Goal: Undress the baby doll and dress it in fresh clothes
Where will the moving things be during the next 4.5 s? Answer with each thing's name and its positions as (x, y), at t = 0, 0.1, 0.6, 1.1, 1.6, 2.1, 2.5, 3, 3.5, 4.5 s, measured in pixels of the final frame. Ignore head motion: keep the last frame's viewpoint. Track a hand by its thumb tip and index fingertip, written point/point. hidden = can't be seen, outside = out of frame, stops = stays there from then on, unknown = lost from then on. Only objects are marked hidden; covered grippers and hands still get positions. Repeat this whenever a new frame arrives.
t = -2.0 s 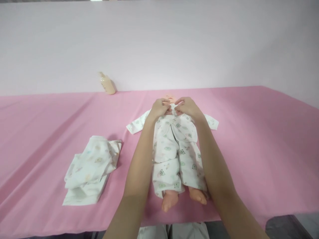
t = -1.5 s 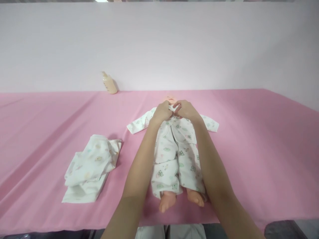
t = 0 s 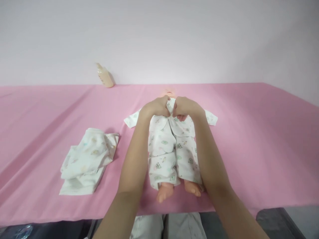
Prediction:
white patterned baby shirt: (171, 118) (172, 119) (171, 119) (172, 118) (172, 117) (172, 116) (175, 114) (194, 110) (194, 116) (194, 116)
white patterned baby pants: (175, 155) (175, 155) (175, 155) (175, 155) (175, 155) (175, 155) (175, 155) (175, 155) (172, 146) (174, 172)
left hand: (168, 117)/(171, 101) (168, 118)/(171, 100) (169, 117)/(173, 101) (170, 115)/(174, 100) (170, 114)/(175, 98) (171, 109)/(178, 94) (175, 115)/(173, 105) (129, 94)/(128, 83) (168, 104)/(166, 99) (165, 152)/(167, 141)
right hand: (175, 117)/(175, 117) (173, 118)/(173, 118) (174, 119)/(174, 118) (176, 117)/(175, 117) (176, 117)/(175, 117) (174, 115)/(177, 114) (184, 110)/(181, 110) (230, 99)/(227, 97) (171, 101)/(168, 101) (182, 152)/(179, 141)

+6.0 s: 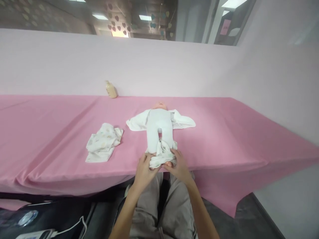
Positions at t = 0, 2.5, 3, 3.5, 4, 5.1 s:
white patterned baby pants: (162, 154) (159, 195) (153, 238) (156, 217) (128, 201) (141, 192)
left hand: (161, 163)/(157, 157) (149, 205)/(148, 198) unknown
right hand: (164, 165)/(169, 150) (169, 204)/(166, 188) (177, 218)/(181, 234) (170, 215)/(170, 214) (150, 191)/(162, 194) (161, 171)/(166, 169)

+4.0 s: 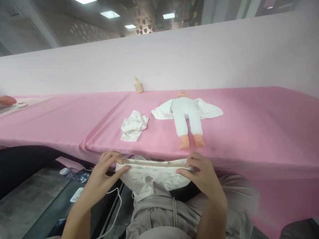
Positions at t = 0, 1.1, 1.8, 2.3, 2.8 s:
white patterned baby pants: (154, 177) (163, 172) (161, 169) (163, 161) (169, 173)
left hand: (126, 166)/(122, 165) (137, 161)/(132, 165) (136, 155)/(133, 146) (157, 158)/(156, 155) (166, 169)/(159, 150)
right hand: (176, 167)/(188, 173) (187, 150)/(193, 150) (186, 151)/(190, 154) (164, 154)/(164, 157) (179, 167)/(182, 165)

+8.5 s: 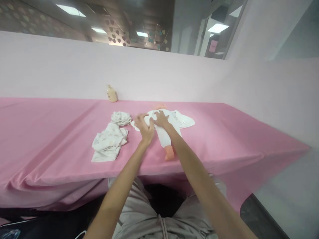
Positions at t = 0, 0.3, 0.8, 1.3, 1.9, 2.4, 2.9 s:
white patterned baby shirt: (177, 119) (178, 120) (151, 121) (149, 125) (148, 127) (151, 126) (179, 118)
left hand: (151, 121)/(150, 117) (153, 122)/(154, 117) (146, 118)/(143, 119) (142, 125)/(136, 121) (139, 127)/(135, 121) (145, 126)/(144, 120) (163, 121)/(162, 121)
right hand: (153, 119)/(154, 115) (156, 129)/(154, 121) (157, 129)/(154, 123) (157, 129)/(155, 122) (159, 127)/(157, 121) (159, 126)/(159, 120) (179, 124)/(176, 123)

